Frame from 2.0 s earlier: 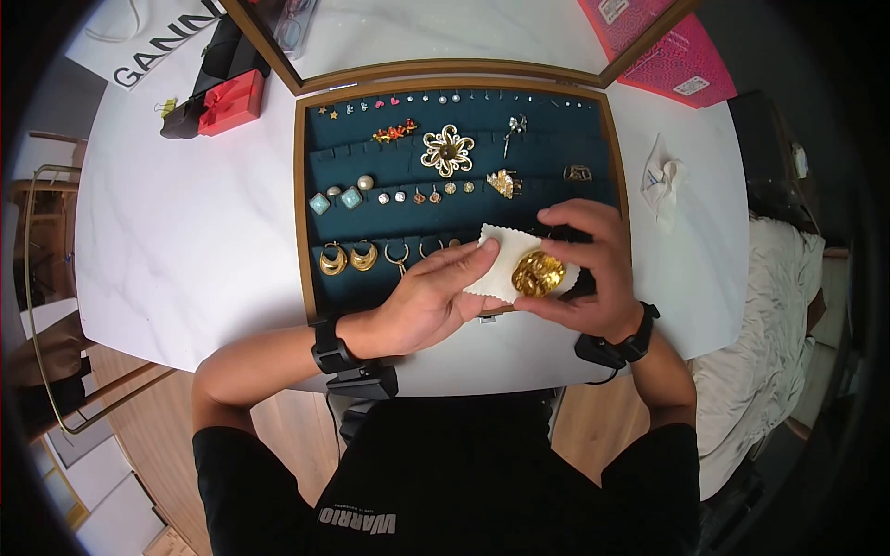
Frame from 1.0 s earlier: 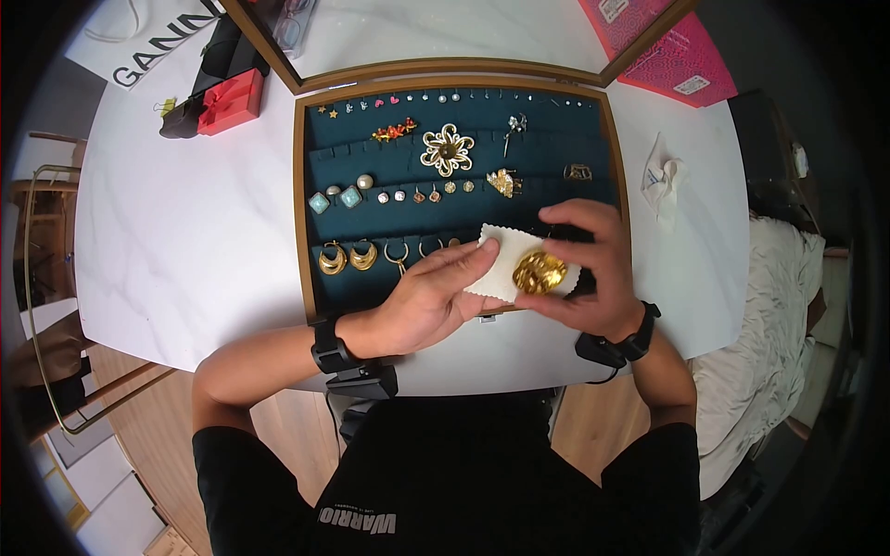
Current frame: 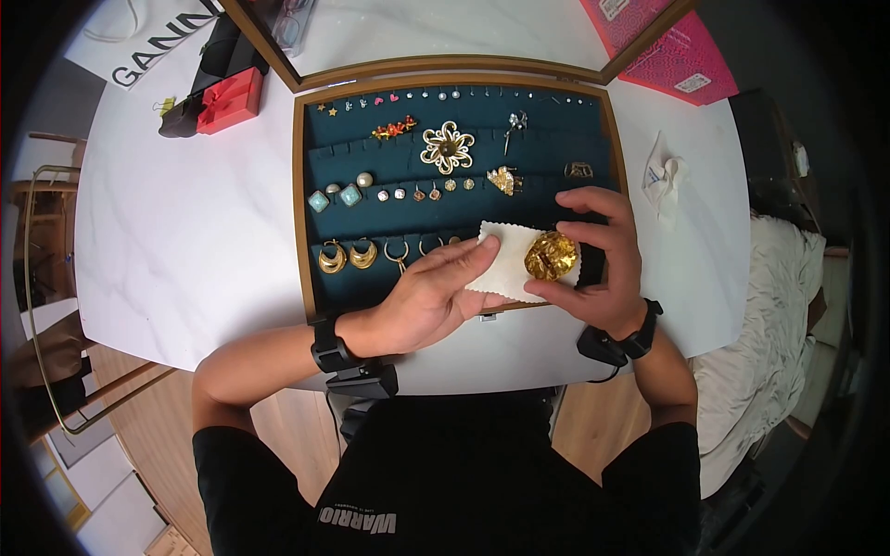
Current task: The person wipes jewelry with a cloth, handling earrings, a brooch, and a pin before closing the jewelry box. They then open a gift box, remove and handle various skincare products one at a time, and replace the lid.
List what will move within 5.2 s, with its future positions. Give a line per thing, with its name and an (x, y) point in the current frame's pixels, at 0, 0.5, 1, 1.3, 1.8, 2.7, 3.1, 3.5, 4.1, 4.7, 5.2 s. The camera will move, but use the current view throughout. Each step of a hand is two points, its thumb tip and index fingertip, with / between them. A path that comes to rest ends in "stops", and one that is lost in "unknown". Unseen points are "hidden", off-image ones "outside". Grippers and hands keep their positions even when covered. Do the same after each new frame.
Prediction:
round gold brooch: (551, 256) (549, 259) (544, 263) (550, 258) (543, 267) (550, 257) (541, 268) (550, 254) (624, 196) (381, 120) (326, 154)
left hand: (481, 235)/(528, 245) (482, 237)/(530, 246) (482, 237)/(531, 246) (485, 236)/(532, 247) (482, 237)/(531, 246) (480, 236)/(529, 248) (480, 236)/(529, 246) (480, 235)/(531, 240) (482, 239)/(533, 248) (498, 243)/(543, 251) (505, 245)/(542, 253)
right hand: (529, 282)/(563, 227) (528, 285)/(560, 232) (525, 291)/(557, 238) (527, 286)/(564, 231) (525, 294)/(555, 239) (526, 287)/(556, 237) (522, 289)/(556, 236) (526, 286)/(560, 236) (665, 188)/(600, 176) (395, 130)/(377, 112) (324, 151)/(322, 135)

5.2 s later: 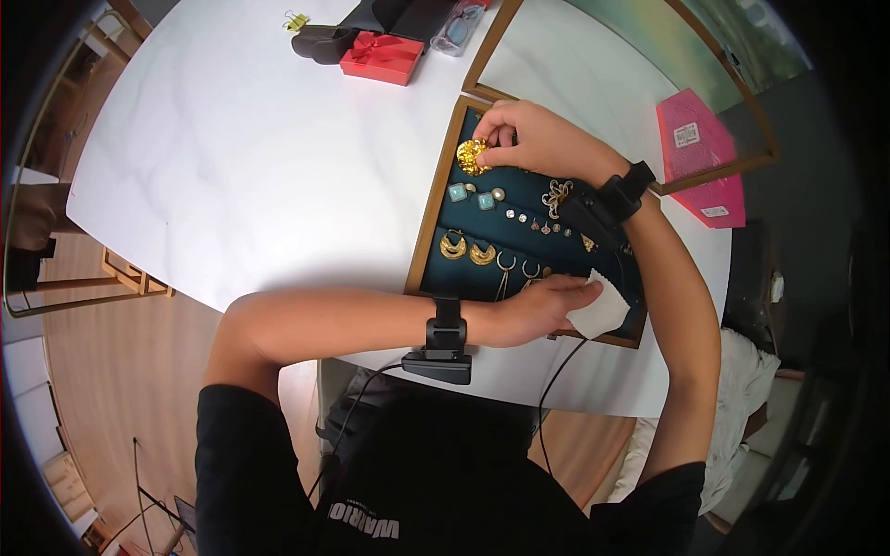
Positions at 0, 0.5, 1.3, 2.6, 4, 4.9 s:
orange and green floral brooch: hidden hidden (530, 164) (610, 303) (589, 301) (598, 296)
left hand: (595, 284)/(604, 299) (598, 285)/(605, 298) (595, 282)/(602, 295) (579, 269)/(596, 286) (592, 271)/(610, 287) (593, 270)/(614, 288)
right hand: (481, 155)/(478, 140) (483, 153)/(494, 145) (535, 175)/(535, 157) (606, 308)/(622, 287) (601, 328)/(602, 308) (603, 324)/(602, 303)

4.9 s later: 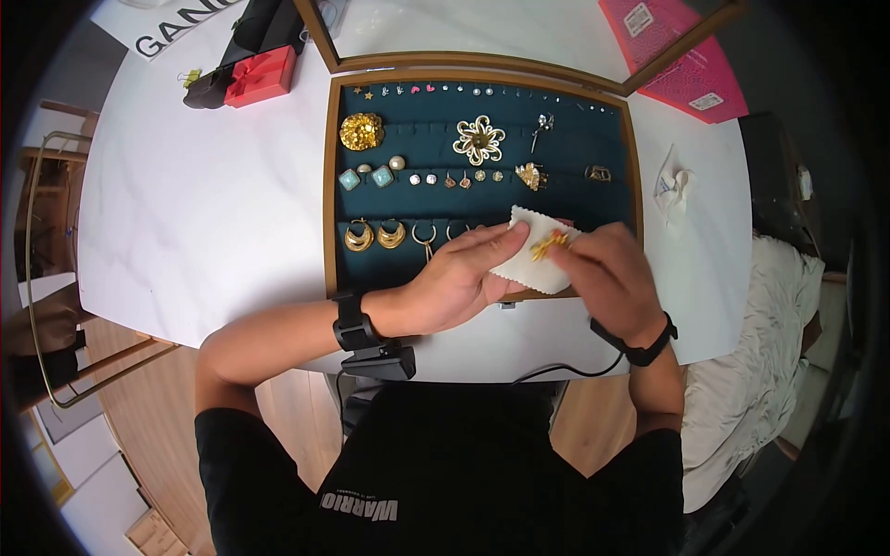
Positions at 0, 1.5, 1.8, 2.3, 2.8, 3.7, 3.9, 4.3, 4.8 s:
orange and green floral brooch: (551, 245) (543, 250) (540, 255) (535, 260) (544, 252) (543, 255) (533, 261) (557, 251) (538, 263)

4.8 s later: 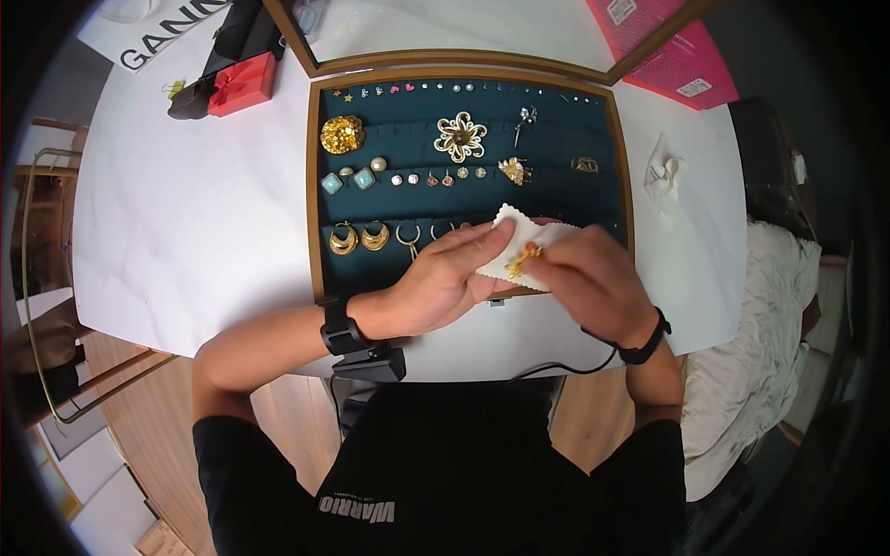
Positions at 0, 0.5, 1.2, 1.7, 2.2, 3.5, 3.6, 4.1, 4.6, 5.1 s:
orange and green floral brooch: (524, 259) (620, 209) (590, 188) (412, 95) (397, 121) (391, 130) stops
openwork flower brooch with amber center: (460, 136) (460, 136) (460, 136) (460, 136) (460, 136) (460, 136) (460, 136) (485, 87) (513, 167) (534, 247)
left hand: (495, 220)/(542, 232) (492, 220)/(536, 230) (501, 223)/(547, 233) (515, 226)/(552, 235) (518, 229)/(550, 235) (521, 229)/(551, 236) (518, 229)/(551, 237) (508, 226)/(550, 235) (499, 223)/(543, 234) (496, 215)/(545, 224)
right hand: (550, 280)/(531, 263) (646, 210)/(628, 186) (629, 193)/(606, 155) (410, 90)/(376, 82) (393, 110)/(361, 112) (406, 114)/(378, 94) (440, 126)/(416, 102) (477, 98)/(469, 64) (542, 266)/(533, 227) (550, 268)/(542, 245)

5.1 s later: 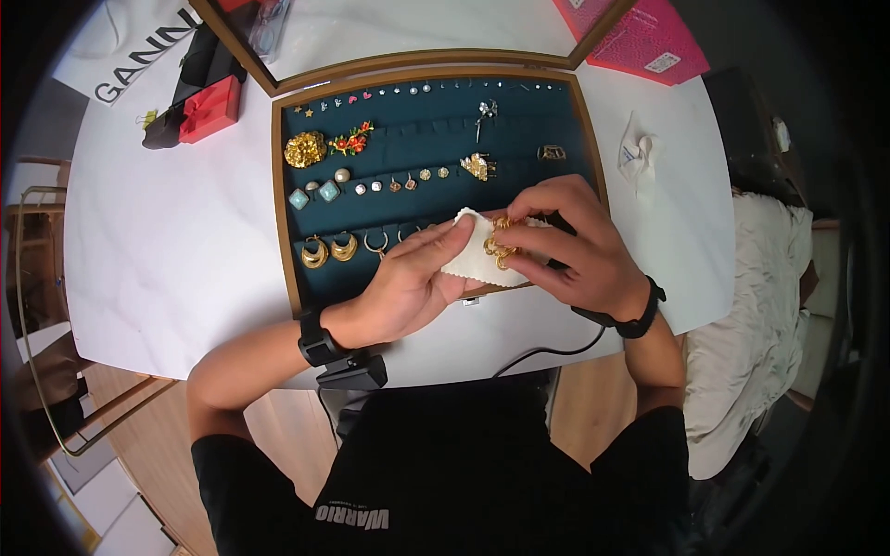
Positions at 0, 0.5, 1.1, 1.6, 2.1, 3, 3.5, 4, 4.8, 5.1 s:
white polishing cloth: (487, 250) (489, 246) (506, 257) (494, 253) (578, 219) (521, 260) (512, 264) (519, 257) (527, 254) (532, 260)
openwork flower brooch with amber center: (503, 242) (514, 229) (521, 239) (498, 228) (496, 228) (497, 238) (494, 239) (495, 243) (495, 245) (497, 251)
left hand: (457, 214)/(511, 217) (451, 216)/(506, 228) (476, 236)/(511, 212) (488, 247)/(499, 209) (484, 244)/(506, 207) (497, 267)/(505, 230) (498, 257)/(502, 226) (495, 263)/(507, 229) (495, 271)/(492, 222) (495, 274)/(493, 226)
right hand: (520, 261)/(507, 239) (524, 247)/(513, 231) (543, 231)/(524, 189) (518, 260)/(517, 233) (594, 216)/(595, 185) (519, 245)/(521, 222) (514, 241)/(519, 224) (517, 242)/(523, 231) (517, 243)/(511, 216) (518, 245)/(507, 219)

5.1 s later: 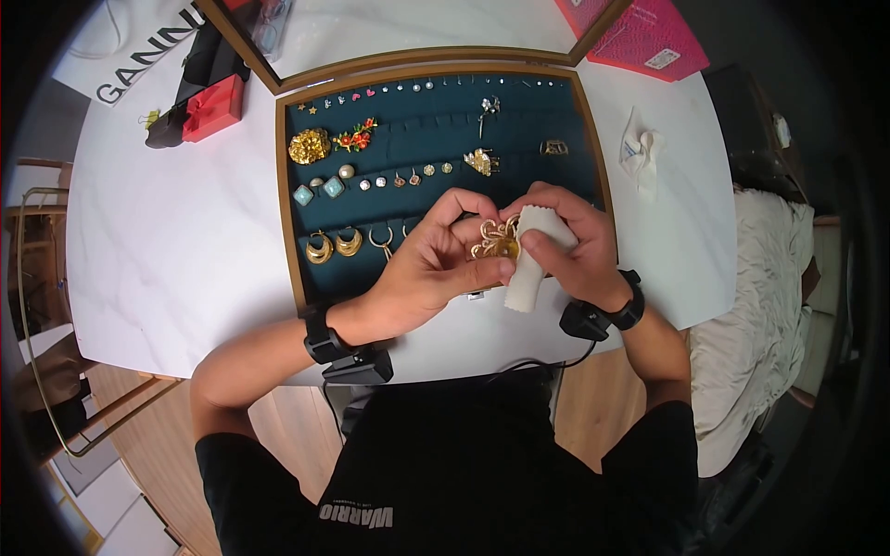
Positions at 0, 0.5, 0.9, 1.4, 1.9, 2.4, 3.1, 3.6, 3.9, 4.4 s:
left hand: (500, 267)/(497, 220) (491, 244)/(497, 219) (483, 233)/(489, 216) (483, 235)/(491, 221) (480, 239)/(492, 222) (478, 235)/(489, 219) (477, 236)/(492, 220) (489, 235)/(492, 217) (483, 228)/(486, 214) (490, 238)/(490, 219)

